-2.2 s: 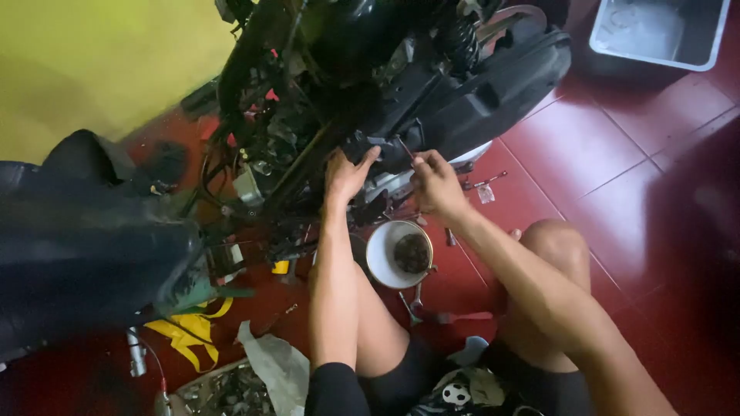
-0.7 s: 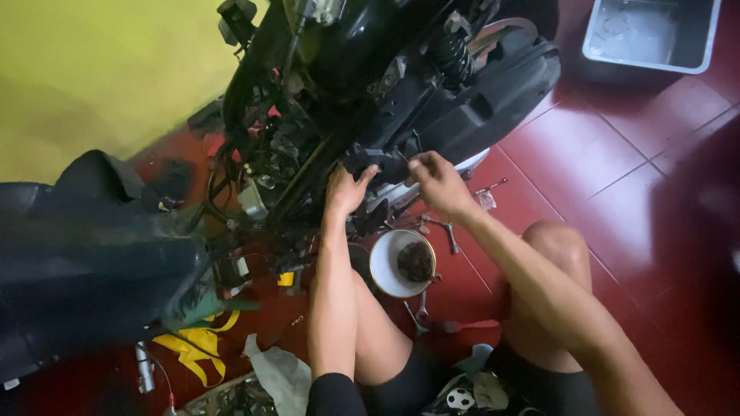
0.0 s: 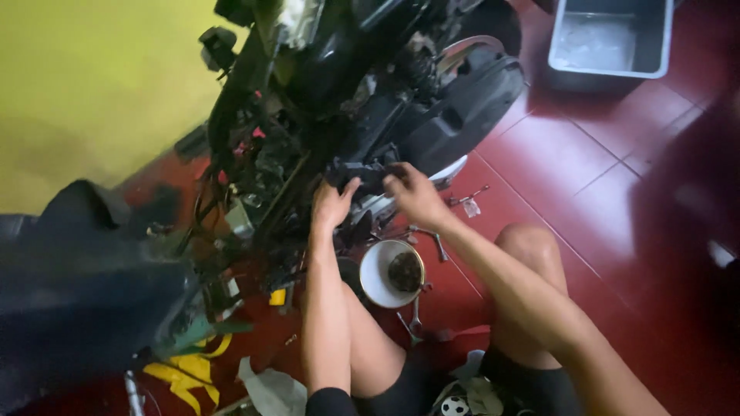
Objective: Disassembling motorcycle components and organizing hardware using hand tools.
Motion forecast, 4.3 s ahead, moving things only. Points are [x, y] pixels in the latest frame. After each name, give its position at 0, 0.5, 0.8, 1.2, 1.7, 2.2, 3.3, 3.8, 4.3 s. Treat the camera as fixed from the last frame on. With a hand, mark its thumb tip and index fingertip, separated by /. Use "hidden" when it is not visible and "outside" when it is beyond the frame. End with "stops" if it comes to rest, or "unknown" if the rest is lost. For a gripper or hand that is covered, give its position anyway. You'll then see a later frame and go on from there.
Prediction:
right hand: [389, 183]/[391, 167] [395, 174]/[385, 167] [397, 193]/[382, 168] [393, 174]/[385, 167] [391, 186]/[383, 173] [398, 198]/[381, 167] [385, 180]/[383, 175] [385, 181]/[378, 173] [396, 194]/[381, 167]

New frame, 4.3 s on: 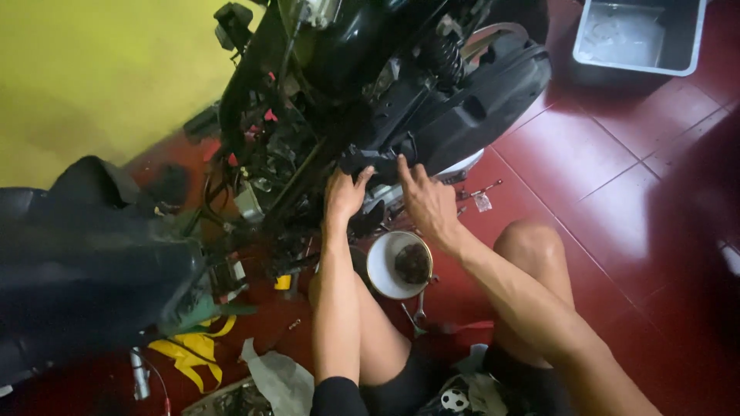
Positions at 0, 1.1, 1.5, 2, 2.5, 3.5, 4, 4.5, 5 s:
left hand: [373, 166]/[356, 161] [371, 163]/[355, 160] [372, 167]/[355, 164] [370, 165]/[348, 163] [398, 169]/[412, 175] [399, 163]/[406, 174] [349, 180]/[343, 170] [348, 176]/[348, 182] [345, 176]/[345, 174]
right hand: [413, 185]/[401, 156] [404, 158]/[392, 165] [416, 184]/[406, 160] [401, 160]/[400, 161] [408, 169]/[415, 170] [406, 192]/[416, 188] [397, 167]/[398, 188] [400, 174]/[401, 172] [397, 180]/[397, 166]

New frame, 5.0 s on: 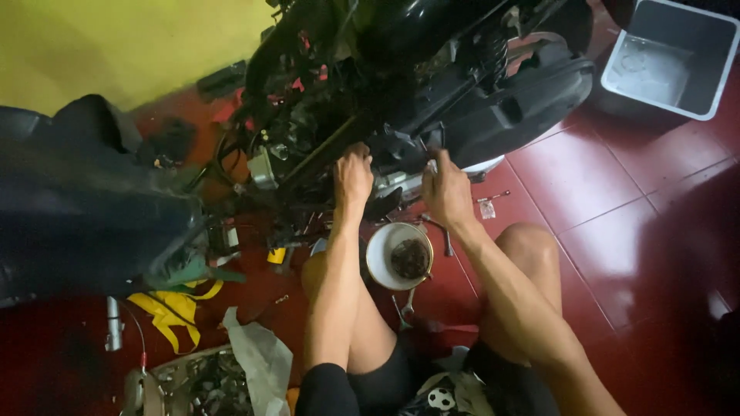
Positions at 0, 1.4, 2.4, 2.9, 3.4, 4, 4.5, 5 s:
red-shafted screwdriver: [429, 154] [430, 147] [476, 239] [471, 237] [426, 253] [493, 253] [481, 250] [463, 261]
small metal screw: hidden hidden hidden hidden hidden hidden [351, 251] [439, 255]
left hand: [369, 158]/[369, 156] [378, 154]/[371, 143] [312, 269]/[305, 266] [336, 273]/[336, 274] [339, 275]/[338, 273] [341, 259]/[334, 258] [348, 258]/[350, 252] [440, 252]/[435, 245]
right hand: [426, 171]/[428, 157] [437, 149]/[432, 138] [487, 247]/[476, 231] [504, 239]/[486, 226] [475, 315]/[429, 281] [510, 270]/[509, 264] [500, 264]/[485, 249] [480, 269]/[473, 264]

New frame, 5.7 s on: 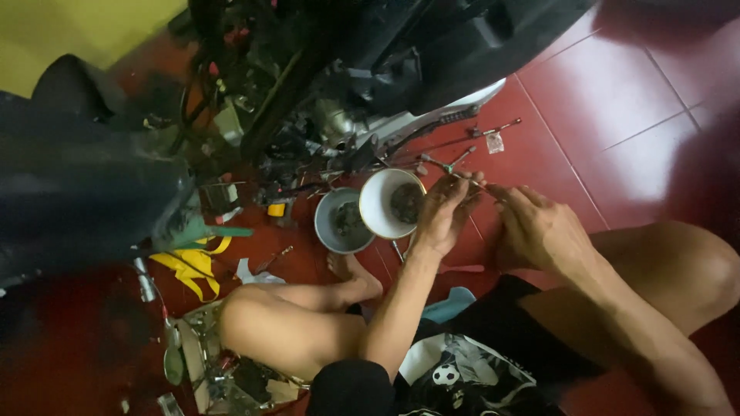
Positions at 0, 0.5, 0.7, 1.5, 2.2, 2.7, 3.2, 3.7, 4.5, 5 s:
red-shafted screwdriver: [486, 188] [438, 178] [410, 178] [423, 166] [408, 159] [412, 167] [425, 168] [413, 164] [411, 170] [393, 135]
small metal screw: [458, 174] [414, 163] [390, 165] [402, 156] [408, 155] [411, 159] [410, 160] hidden hidden hidden
left hand: [463, 181]/[466, 173] [414, 167]/[421, 160] [392, 166]/[397, 160] [396, 150]/[403, 148] [406, 147]/[410, 150] [415, 157]/[415, 156] [416, 165]/[418, 163] [338, 87]/[339, 85] [335, 94]/[330, 73] [344, 95]/[332, 72]
right hand: [501, 208]/[496, 199] [450, 187]/[438, 176] [422, 187]/[412, 177] [430, 171]/[421, 164] [412, 172]/[406, 159] [420, 177]/[414, 174] [422, 175]/[426, 170] [407, 166]/[408, 160] [413, 174]/[409, 169] [392, 140]/[390, 135]

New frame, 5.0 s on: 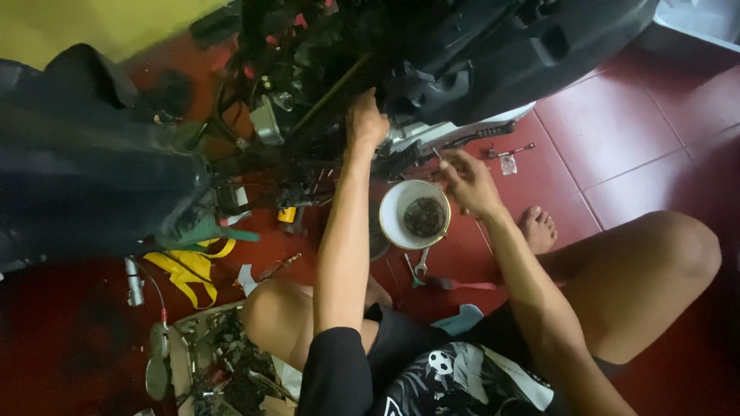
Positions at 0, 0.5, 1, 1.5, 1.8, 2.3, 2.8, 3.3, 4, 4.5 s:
red-shafted screwdriver: [442, 159] [409, 137] [404, 137] [423, 137] [422, 136] [416, 137] [405, 139] [400, 134] [397, 136] [397, 141]
folding motorcycle footpeg: [400, 159] [400, 159] [400, 159] [414, 160] [410, 160] [401, 163] [404, 195] stops
left hand: [383, 114]/[373, 91] [376, 131]/[379, 133] [381, 133]/[382, 127] [427, 158]/[417, 142] [438, 156]/[426, 146] [434, 160]/[426, 155] [425, 212]/[424, 211] [389, 139]/[394, 131] [388, 135]/[375, 102] [387, 136]/[375, 116]
right hand: [440, 165]/[437, 159] [411, 145]/[400, 138] [400, 138]/[397, 135] [415, 137]/[413, 130] [425, 137]/[424, 132] [416, 137]/[413, 130] [404, 138]/[405, 142] [404, 134]/[401, 133] [399, 135]/[395, 138] [395, 140]/[397, 142]

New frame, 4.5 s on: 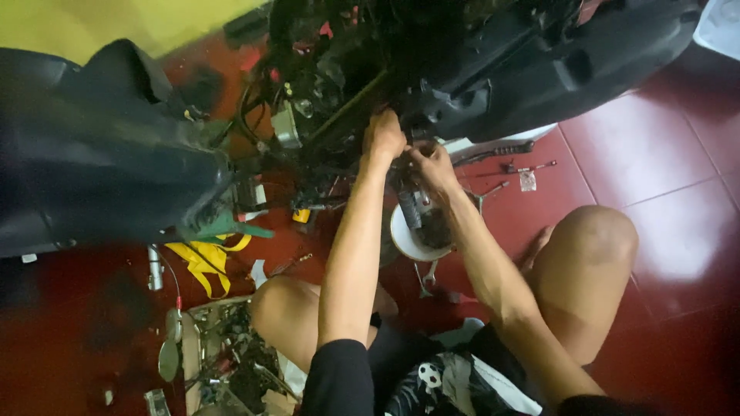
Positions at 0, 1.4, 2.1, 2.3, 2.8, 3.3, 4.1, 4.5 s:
red-shafted screwdriver: [409, 148] [411, 152] [410, 155] [417, 159] [418, 161] [419, 162] [418, 161] [424, 153]
left hand: [400, 143]/[390, 121] [405, 139]/[391, 124] [410, 146]/[396, 130] [406, 143]/[396, 135] [397, 130]/[391, 124] [396, 120]/[400, 120] [402, 125]/[397, 120] [403, 123]/[398, 115]
right hand: [407, 147]/[409, 149] [401, 153]/[404, 156] [397, 159]/[406, 160] [412, 173]/[420, 158] [422, 173]/[424, 177] [428, 167]/[420, 184] [422, 167]/[426, 175] [432, 158]/[424, 175]

